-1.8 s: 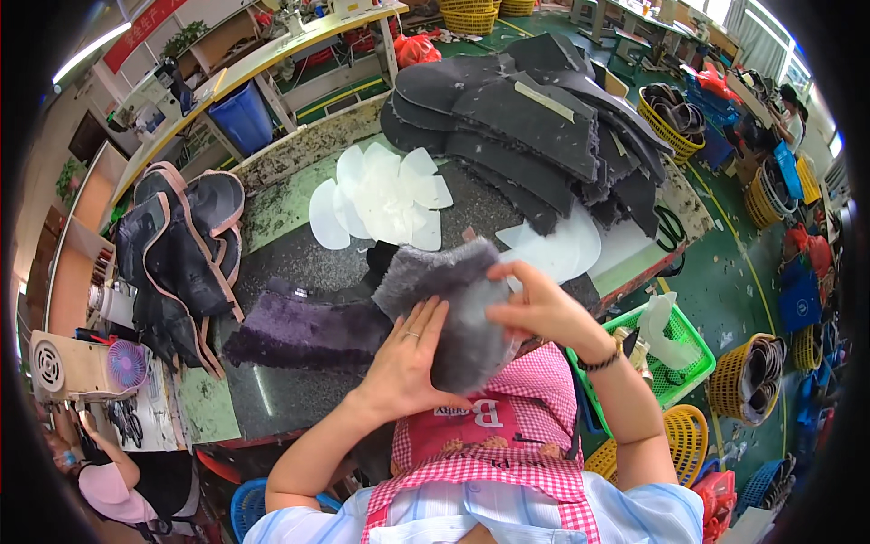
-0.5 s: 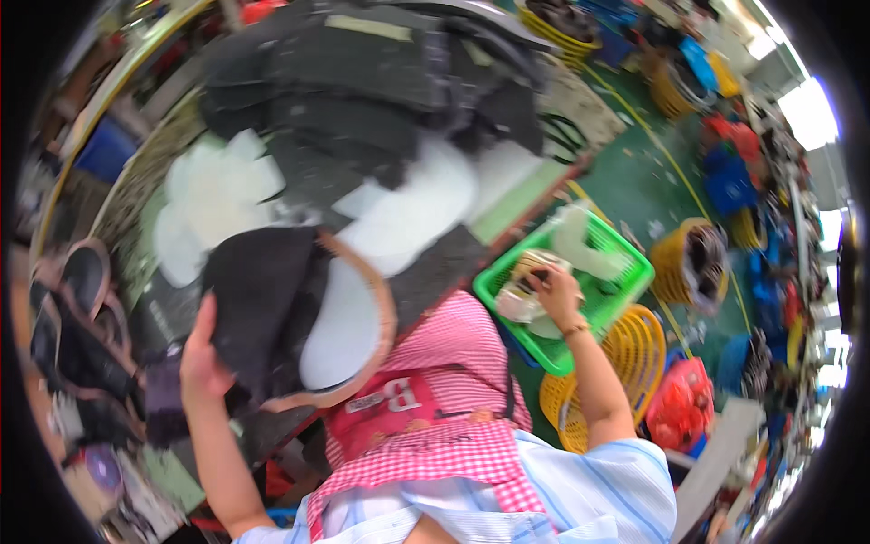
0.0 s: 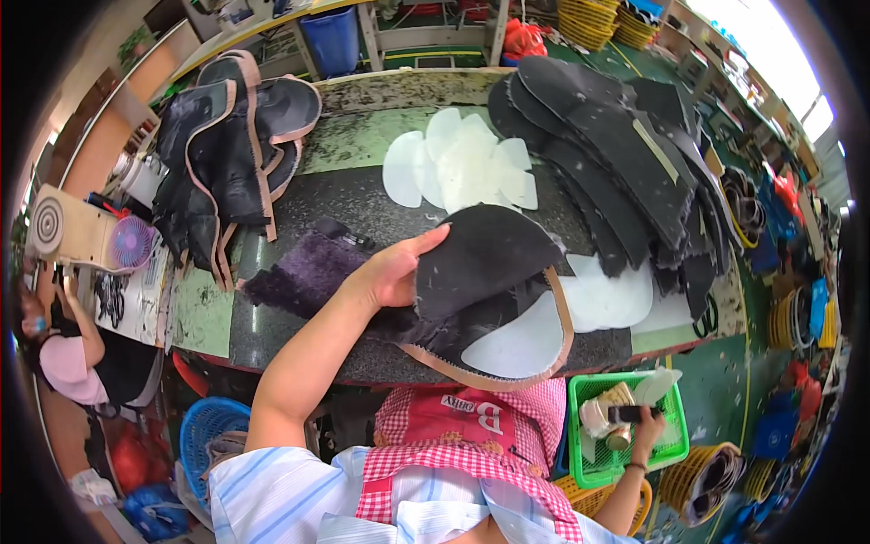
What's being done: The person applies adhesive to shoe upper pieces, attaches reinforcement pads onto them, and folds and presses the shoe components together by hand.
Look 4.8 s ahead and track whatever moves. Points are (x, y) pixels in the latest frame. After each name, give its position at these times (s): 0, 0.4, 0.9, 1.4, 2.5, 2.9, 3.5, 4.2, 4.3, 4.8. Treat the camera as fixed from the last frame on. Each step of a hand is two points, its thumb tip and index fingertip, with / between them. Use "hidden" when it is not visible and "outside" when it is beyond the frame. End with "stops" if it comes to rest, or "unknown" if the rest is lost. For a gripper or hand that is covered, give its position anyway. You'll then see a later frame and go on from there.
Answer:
fur-lined black boot upper: (465, 299) (466, 288) (473, 291) (463, 291) (468, 295) (465, 292) (476, 297) (488, 306) (496, 303) (479, 297)
black-handled glue brush: (627, 413) (507, 305) (569, 214) (703, 359) (596, 290) (576, 251) (689, 355) (616, 405) stops
left hand: (440, 226)/(474, 242) (444, 230)/(481, 244) (441, 235)/(479, 247) (409, 228)/(442, 236) (426, 229)/(467, 241) (435, 230)/(476, 241) (423, 231)/(463, 246) (456, 280)/(488, 266) (477, 342)/(507, 284) (469, 405)/(516, 332)
right hand: (644, 407)/(644, 408) (522, 301)/(524, 284) (567, 223)/(563, 204) (703, 367)/(702, 357) (591, 303)/(594, 288) (552, 260)/(557, 254) (691, 344)/(692, 354) (622, 291)/(594, 321) (581, 281)/(565, 314) (553, 296)/(571, 289)

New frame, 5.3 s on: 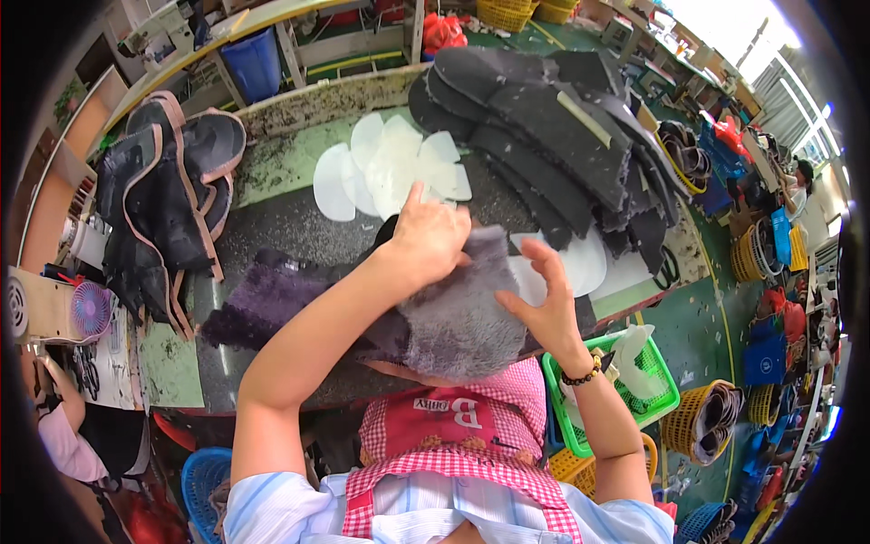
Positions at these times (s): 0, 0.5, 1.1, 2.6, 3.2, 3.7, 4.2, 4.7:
fur-lined black boot upper: (435, 316) (441, 353) (441, 357) (426, 470) (418, 433) (383, 163) (413, 318) (409, 339)
left hand: (470, 265)/(461, 225) (397, 316)/(413, 320) (426, 305)/(431, 283) (382, 478)/(390, 434) (415, 422)/(349, 372) (378, 276)/(339, 141) (383, 275)/(383, 236) (393, 271)/(387, 244)
right hand: (496, 307)/(520, 248) (508, 358)/(482, 323) (507, 333)/(496, 298) (459, 406)/(474, 393) (500, 419)/(516, 375) (448, 332)/(467, 299) (437, 240)/(459, 208) (446, 281)/(434, 265)

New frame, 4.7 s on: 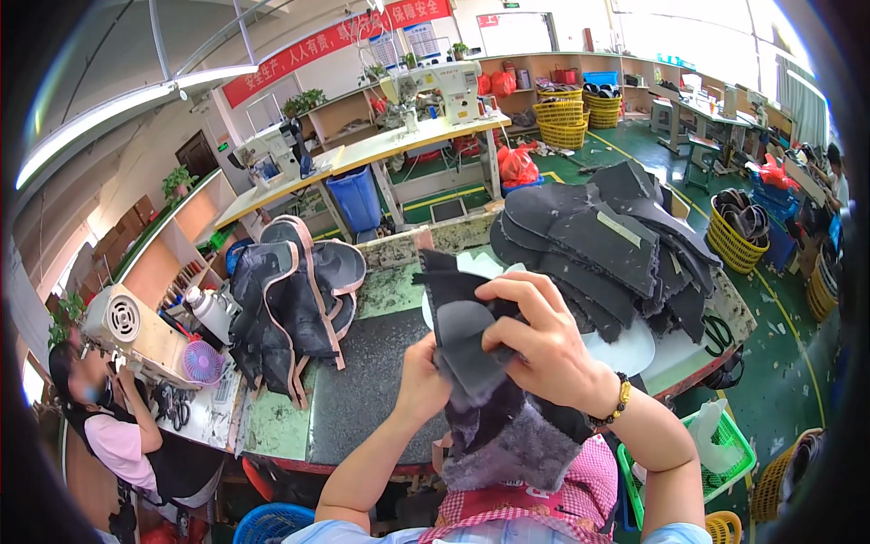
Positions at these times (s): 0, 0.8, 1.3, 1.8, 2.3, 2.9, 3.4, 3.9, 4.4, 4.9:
fur-lined black boot upper: (485, 394) (483, 399) (494, 398) (485, 397) (486, 392) (506, 376) (322, 429) outside outside outside
black boot upper with tan trim: hidden hidden hidden hidden hidden hidden (275, 324) (275, 324) (275, 324) (263, 292)
left hand: (477, 355)/(474, 339) (476, 364)/(469, 345) (474, 361)/(478, 345) (461, 357)/(465, 346) (455, 364)/(461, 342) (427, 380)/(427, 342) (273, 446)/(266, 436) outside outside (265, 300)/(256, 295)
right hand: (507, 352)/(496, 337) (487, 338)/(476, 284) (491, 349)/(500, 294) (504, 332)/(501, 322) (511, 261)/(513, 218) (539, 415)/(525, 377) (561, 278)/(524, 269) (521, 328)/(505, 328) (501, 382)/(496, 383) (503, 412)/(497, 409)

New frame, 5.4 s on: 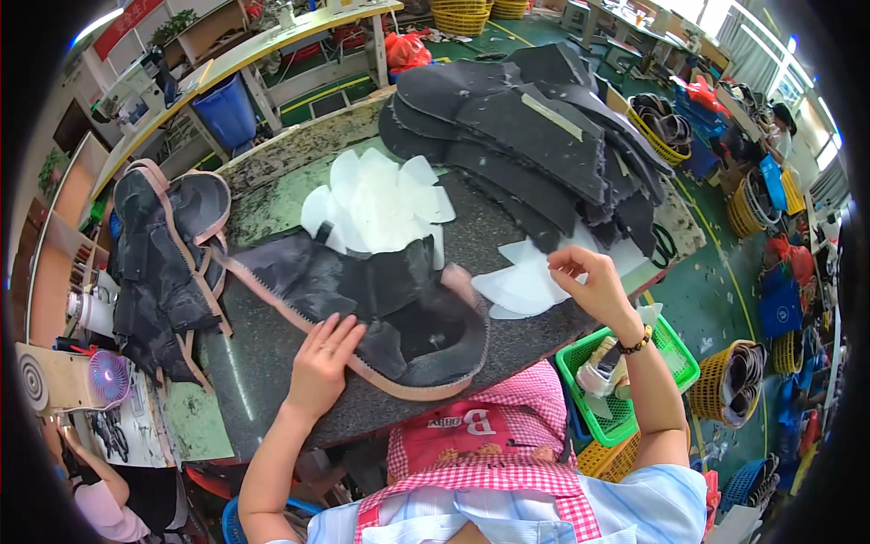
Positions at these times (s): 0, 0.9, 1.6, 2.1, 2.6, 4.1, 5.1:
white crescent toe pad: (523, 286) (537, 295) (547, 291) (435, 360) (440, 361) (530, 291) (530, 291)
white notched heel pad: hidden hidden hidden hidden (418, 197) (422, 185) (410, 329)
left hand: (330, 351)/(348, 321) (519, 336)/(527, 306) (516, 342)/(524, 311) (383, 357)/(379, 360) (399, 368)/(385, 366) (402, 251)/(397, 207) (376, 381)/(375, 362)
right hand: (556, 276)/(552, 266) (526, 287)/(526, 255) (591, 255)/(587, 244) (481, 335)/(476, 331) (473, 344)/(495, 343) (435, 157)/(433, 152) (453, 282)/(444, 250)

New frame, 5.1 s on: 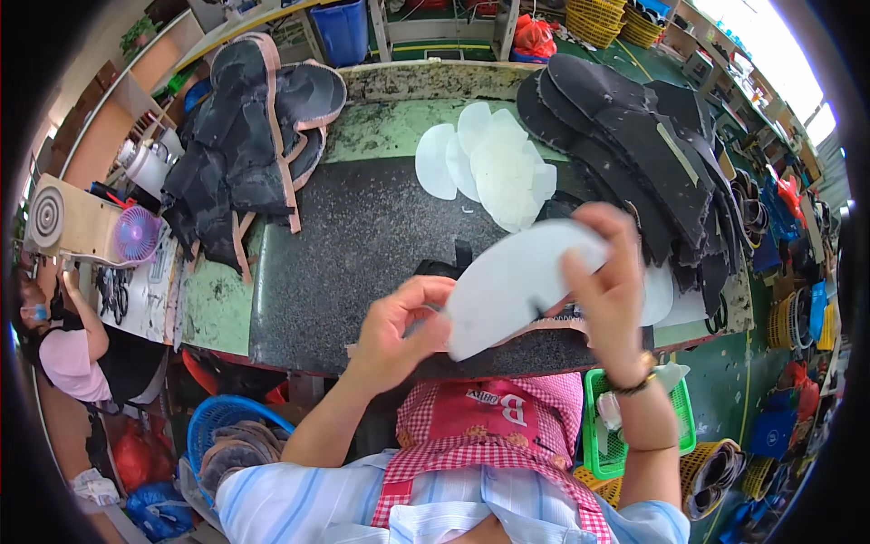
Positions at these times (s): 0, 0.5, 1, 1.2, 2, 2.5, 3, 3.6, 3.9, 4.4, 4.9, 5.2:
black boot upper with tan trim: (523, 340) (523, 340) (523, 340) (535, 276) (513, 354) (495, 219) (469, 275) (464, 281) (456, 282) (454, 286) (451, 282) (447, 282)
white notched heel pad: (517, 283) (481, 308) (471, 328) (483, 315) hidden hidden hidden hidden hidden hidden hidden hidden
left hand: (461, 323)/(462, 304) (441, 298)/(439, 308) (445, 322)/(435, 329) (466, 352)/(456, 334) (470, 344)/(470, 320) (448, 329)/(443, 284) (496, 386)/(497, 383) (572, 320)/(572, 309) (569, 335)/(573, 328) (571, 346)/(576, 337) (573, 341)/(569, 319) (568, 349)/(568, 334)
right hand: (579, 254)/(580, 221) (504, 341)/(502, 301) (488, 354)/(494, 325) (478, 359)/(481, 329) (505, 357)/(529, 308) (627, 319)/(580, 284) (552, 328)/(569, 317) (585, 334)/(600, 308) (594, 331)/(594, 300) (594, 334)/(591, 317) (597, 332)/(592, 316) (593, 340)/(591, 324)

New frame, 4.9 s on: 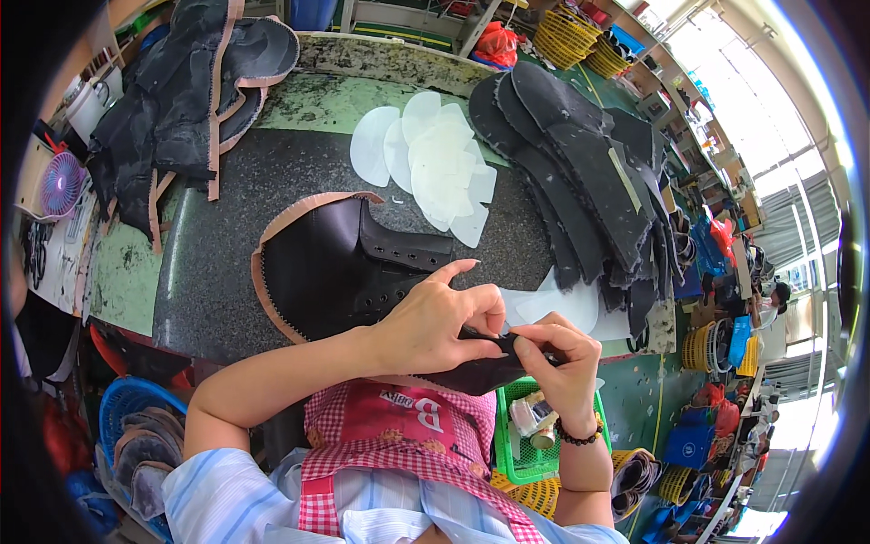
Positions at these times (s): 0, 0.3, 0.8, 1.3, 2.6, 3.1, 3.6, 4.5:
black boot upper with tan trim: (367, 279) (361, 279) (356, 264) (447, 339) (410, 442) (390, 297) (406, 297) (403, 345)
dark lining piece with tape strip: (587, 163) (587, 163) (587, 163) (587, 163) (587, 163) (587, 163) (587, 163) (412, 290)
left hand: (493, 353)/(491, 330) (487, 360)/(488, 345) (463, 347)/(460, 322) (426, 326)/(405, 314) (332, 446)/(319, 438) (457, 263)/(441, 237) (449, 262)/(432, 243) (456, 332)/(453, 280)
right hand: (519, 345)/(515, 329) (514, 353)/(513, 336) (503, 361)/(522, 361) (537, 180)/(569, 151) (476, 452)/(460, 419) (513, 308)/(526, 322) (511, 307)/(524, 322) (527, 350)/(534, 325)

